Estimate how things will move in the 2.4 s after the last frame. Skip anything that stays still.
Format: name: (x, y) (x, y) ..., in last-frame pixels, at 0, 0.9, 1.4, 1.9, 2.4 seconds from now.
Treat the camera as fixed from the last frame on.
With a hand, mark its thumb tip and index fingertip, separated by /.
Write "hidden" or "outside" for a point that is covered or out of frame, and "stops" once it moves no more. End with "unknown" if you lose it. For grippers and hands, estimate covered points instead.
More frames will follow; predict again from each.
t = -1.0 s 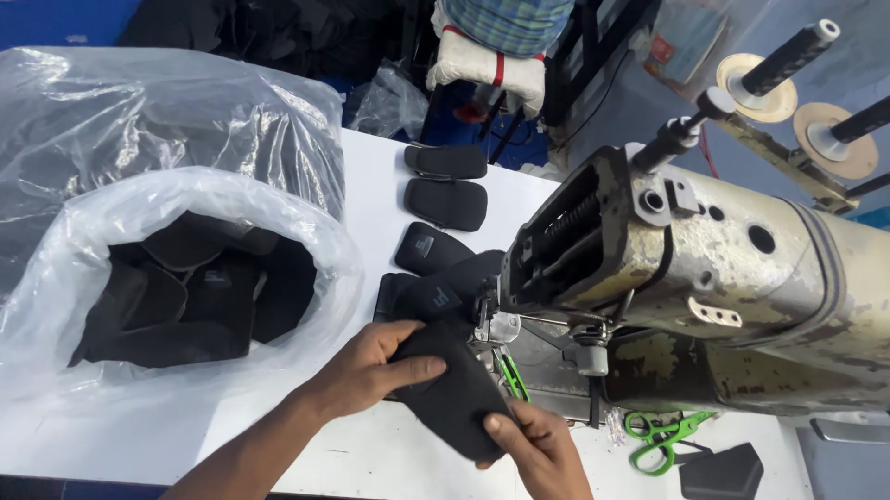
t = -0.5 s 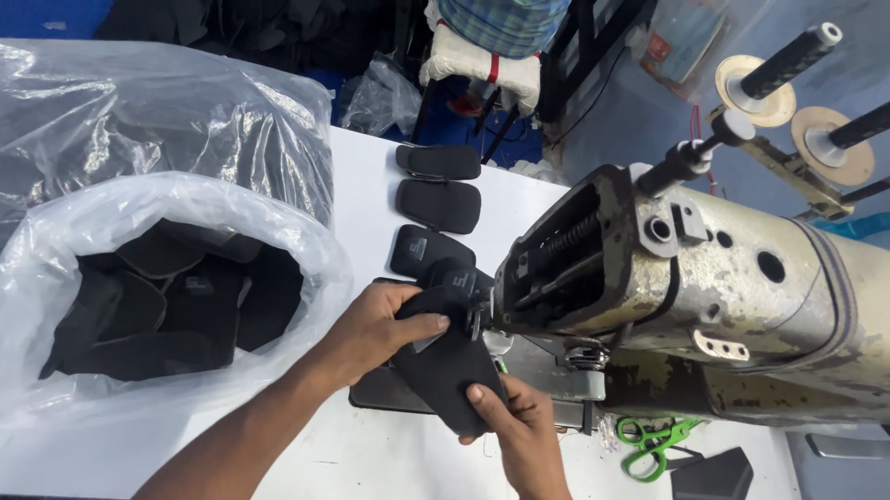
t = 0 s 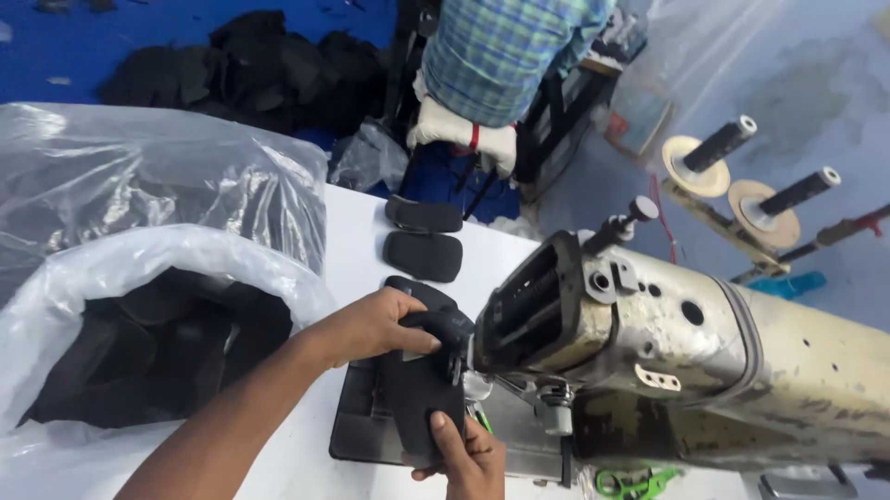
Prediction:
black padded fabric piece: (424, 385) (423, 378) (419, 369) (422, 341) (387, 368)
left hand: (436, 345)/(439, 340) (428, 354)/(443, 331) (427, 347)/(444, 322) (419, 319)/(428, 299) (368, 371)/(375, 349)
right hand: (439, 413)/(421, 418) (445, 401)/(414, 413) (423, 395)/(401, 406) (422, 379)/(398, 392) (435, 394)/(416, 414)

